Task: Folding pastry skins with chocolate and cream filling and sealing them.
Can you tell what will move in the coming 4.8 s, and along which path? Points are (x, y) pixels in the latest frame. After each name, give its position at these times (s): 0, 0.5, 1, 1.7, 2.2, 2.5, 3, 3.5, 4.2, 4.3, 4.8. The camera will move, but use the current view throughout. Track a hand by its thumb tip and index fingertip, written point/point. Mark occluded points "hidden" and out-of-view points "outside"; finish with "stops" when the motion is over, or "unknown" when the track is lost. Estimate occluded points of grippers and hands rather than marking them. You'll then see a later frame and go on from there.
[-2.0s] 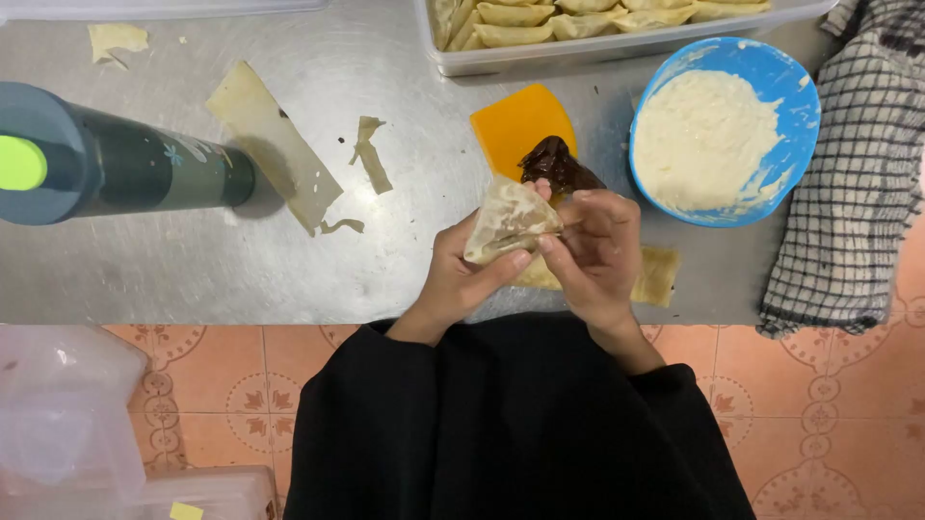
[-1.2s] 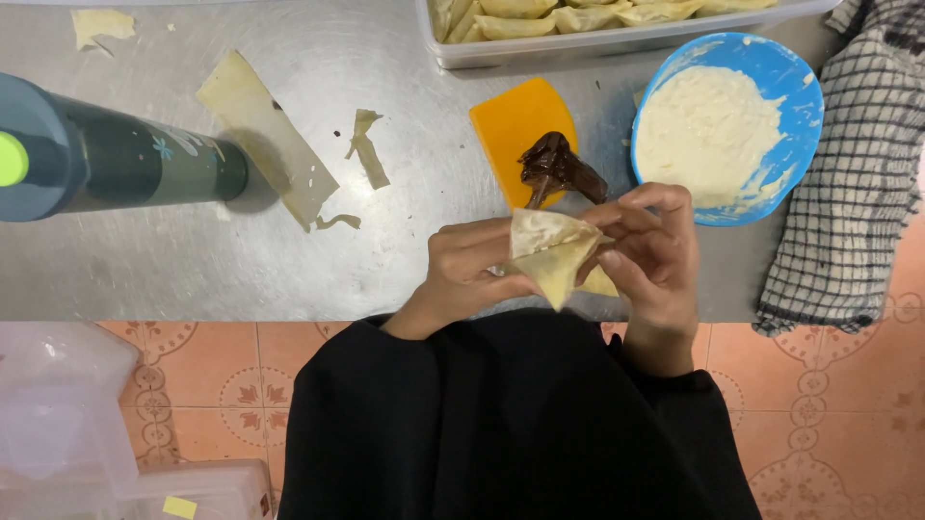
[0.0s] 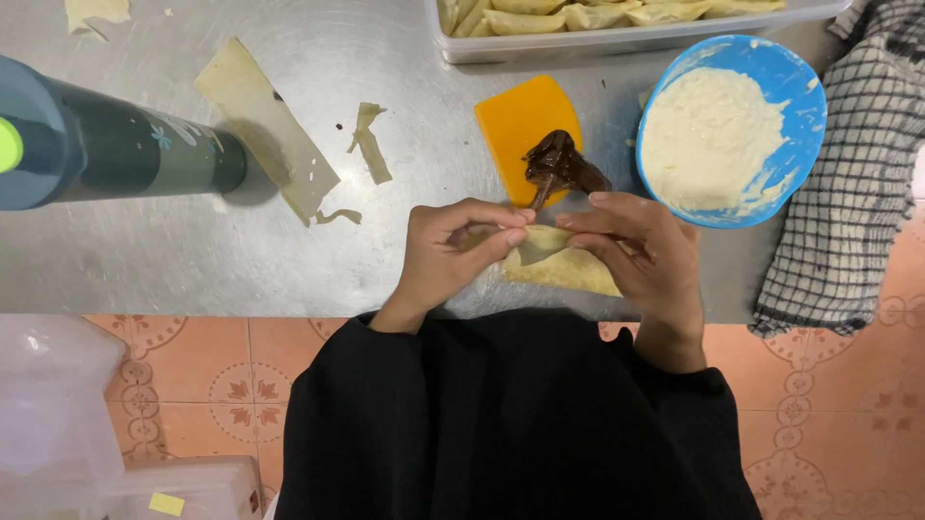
folded triangular pastry: (542, 241) outside hidden hidden hidden hidden hidden hidden hidden hidden hidden
thin pastry skin wrapper: hidden hidden hidden (604, 263) (552, 260) (542, 261) (540, 297) (665, 258) (448, 277) (388, 280) (596, 249)
left hand: (518, 236)/(520, 221) (432, 191)/(447, 199) (525, 239)/(526, 236) (576, 272)/(579, 247) (637, 298)/(649, 253) (640, 286)/(638, 265) (531, 304)/(526, 312) (649, 289)/(673, 259) (368, 339)/(373, 325) (296, 318)/(298, 319) (570, 253)/(582, 229)
right hand: (574, 231)/(599, 194) (682, 40)/outside (662, 268)/(676, 239) (669, 275)/(698, 252) (670, 294)/(698, 269) (676, 282)/(695, 264) (678, 282)/(700, 268) (660, 286)/(697, 265) (674, 266)/(686, 257) (673, 262)/(681, 252) (551, 290)/(616, 243)

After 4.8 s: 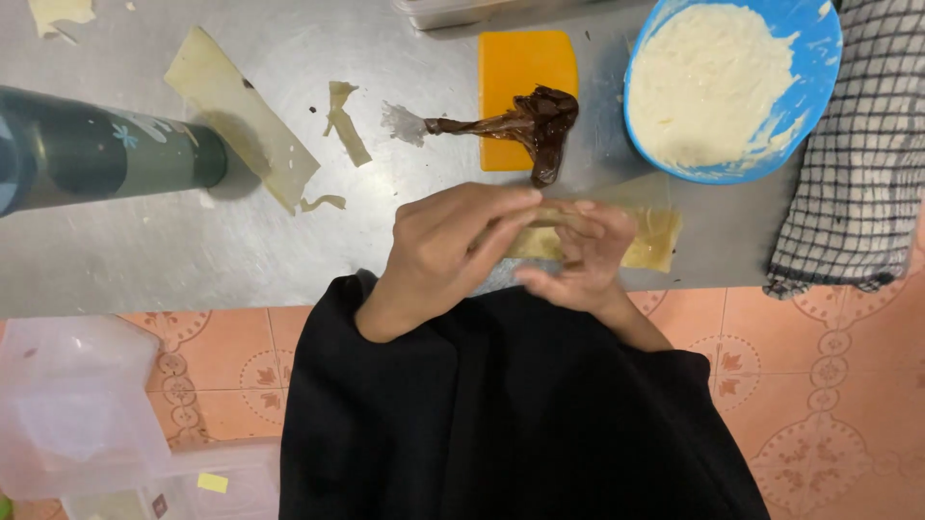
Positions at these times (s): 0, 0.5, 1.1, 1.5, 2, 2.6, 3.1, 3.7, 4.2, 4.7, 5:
thin pastry skin wrapper: (561, 215) (536, 204) (532, 210) (536, 211) (549, 234) (562, 223) (540, 223) (526, 189) (499, 149) (492, 181) (477, 160)
left hand: (529, 223)/(537, 196) (553, 224)/(558, 160) (502, 201)/(511, 181) (510, 230)/(516, 218) (510, 253)/(522, 245) (505, 237)/(542, 191) (481, 229)/(498, 207) (527, 250)/(544, 181) (517, 208)/(505, 129) (518, 239)/(511, 163) (506, 221)/(493, 139)
right hand: (526, 261)/(585, 207) (569, 174)/(620, 125) (599, 208)/(642, 153) (601, 214)/(641, 183) (558, 261)/(577, 162) (551, 224)/(633, 182) (566, 188)/(590, 115) (617, 119)/(657, 59) (812, 110)/(732, 98) (569, 223)/(537, 166) (550, 271)/(529, 220)

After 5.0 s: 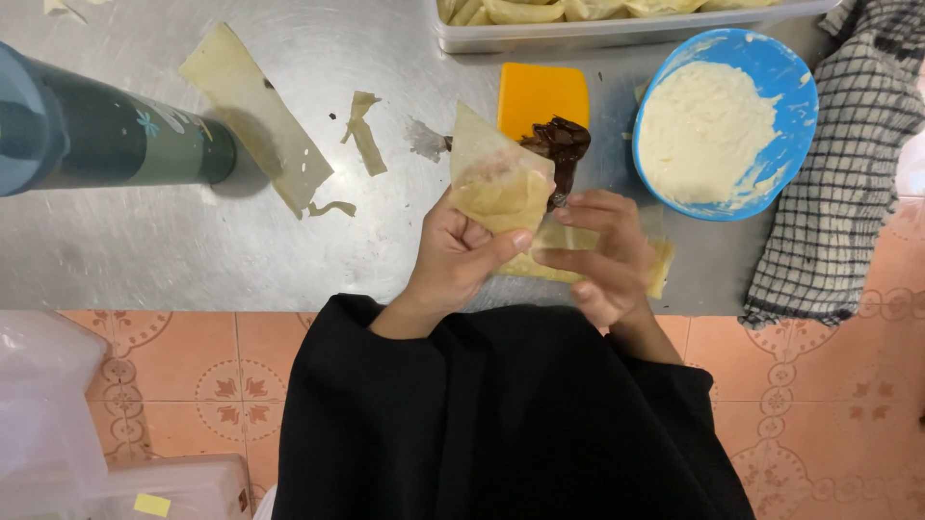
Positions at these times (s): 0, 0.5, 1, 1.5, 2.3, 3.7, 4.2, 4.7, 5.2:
thin pastry skin wrapper: (499, 178) (529, 203) (508, 189) (421, 176) (445, 166) (448, 165) (443, 161) (493, 187) (515, 202)
chocolate piping bag: (558, 144) (558, 144) (558, 144) (548, 133) (489, 165) (514, 145) (531, 132) (549, 126) (549, 126)
left hand: (521, 237)/(513, 161) (538, 245)/(519, 187) (525, 234)/(507, 166) (465, 204)/(455, 166) (456, 190)/(451, 148) (460, 187)/(460, 167) (466, 185)/(461, 161) (517, 237)/(509, 179) (474, 226)/(479, 206)
right hand: (562, 285)/(540, 238) (560, 193)/(586, 141) (575, 163)/(589, 113) (545, 206)/(534, 156) (508, 181)/(501, 163) (473, 149)/(467, 144) (563, 129)/(564, 115) (515, 226)/(511, 190) (538, 222)/(538, 196)

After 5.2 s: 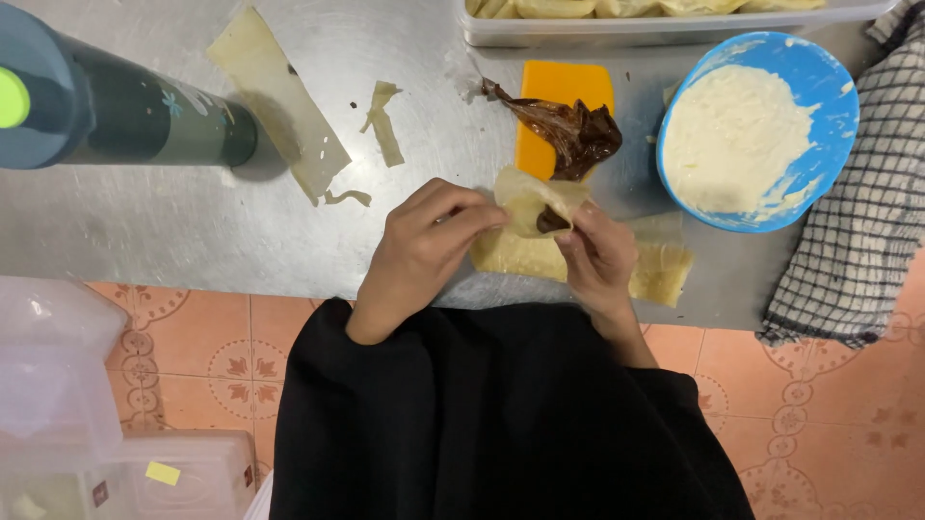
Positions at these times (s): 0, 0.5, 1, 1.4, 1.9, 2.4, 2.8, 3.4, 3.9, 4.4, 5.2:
thin pastry skin wrapper: (539, 205) (549, 209) (564, 205) (526, 194) (518, 187) (518, 167) (529, 181) (543, 183) (545, 184) (542, 185) (547, 196)
left hand: (496, 229)/(503, 209) (555, 245)/(551, 220) (542, 262)/(511, 247) (552, 228)/(537, 182) (542, 224)/(528, 180) (532, 197)/(525, 153) (543, 216)/(529, 157) (553, 234)/(549, 161) (552, 239)/(553, 165) (546, 244)/(554, 173) (544, 257)/(561, 183)
right hand: (560, 227)/(561, 200) (564, 239)/(566, 203) (600, 223)/(616, 187) (683, 171)/(684, 149) (831, 177)/(765, 163) (553, 232)/(528, 201) (589, 183)/(597, 154) (579, 199)/(624, 158) (570, 219)/(586, 200) (587, 239)/(591, 206) (617, 259)/(585, 214)

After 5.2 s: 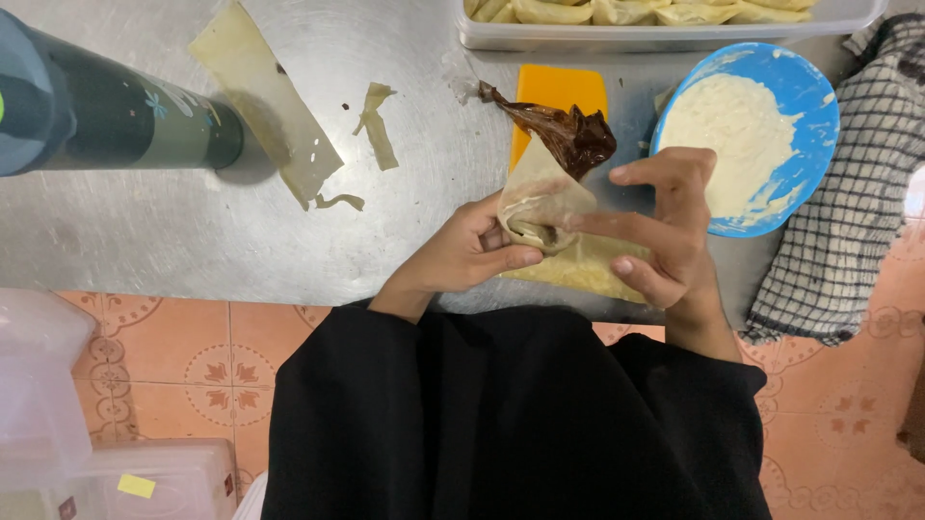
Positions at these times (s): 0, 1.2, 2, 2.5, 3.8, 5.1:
thin pastry skin wrapper: (541, 199) (527, 184) (540, 196) (547, 201) (529, 180) (528, 203)
left hand: (538, 260)/(554, 187) (532, 213)/(534, 175) (527, 234)/(538, 214) (533, 221)/(530, 193) (527, 222)/(524, 172) (520, 234)/(520, 180)
right hand: (613, 263)/(579, 218) (555, 200)/(607, 155) (575, 189)/(613, 132) (574, 235)/(615, 150) (687, 180)/(683, 164) (603, 270)/(584, 223)

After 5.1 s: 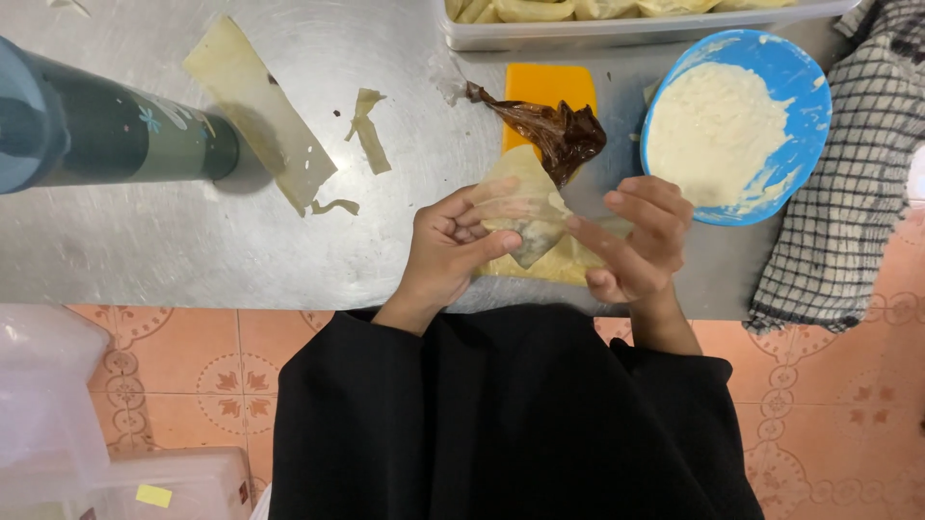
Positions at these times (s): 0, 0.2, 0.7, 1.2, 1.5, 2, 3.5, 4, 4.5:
thin pastry skin wrapper: (522, 207) (524, 205) (533, 217) (542, 241) (551, 239) (532, 210) (524, 208) (535, 225) (534, 218)
left hand: (515, 238)/(514, 184) (515, 239)/(513, 184) (519, 232)/(502, 190) (524, 270)/(532, 260) (542, 262)/(534, 261) (515, 229)/(513, 193) (529, 240)/(527, 192) (547, 256)/(547, 200) (539, 256)/(547, 190)
right hand: (597, 272)/(578, 225) (628, 246)/(613, 219) (562, 221)/(611, 178) (577, 225)/(607, 164) (561, 234)/(591, 164) (542, 231)/(606, 177) (727, 158)/(727, 145) (617, 208)/(542, 193) (606, 273)/(571, 218)

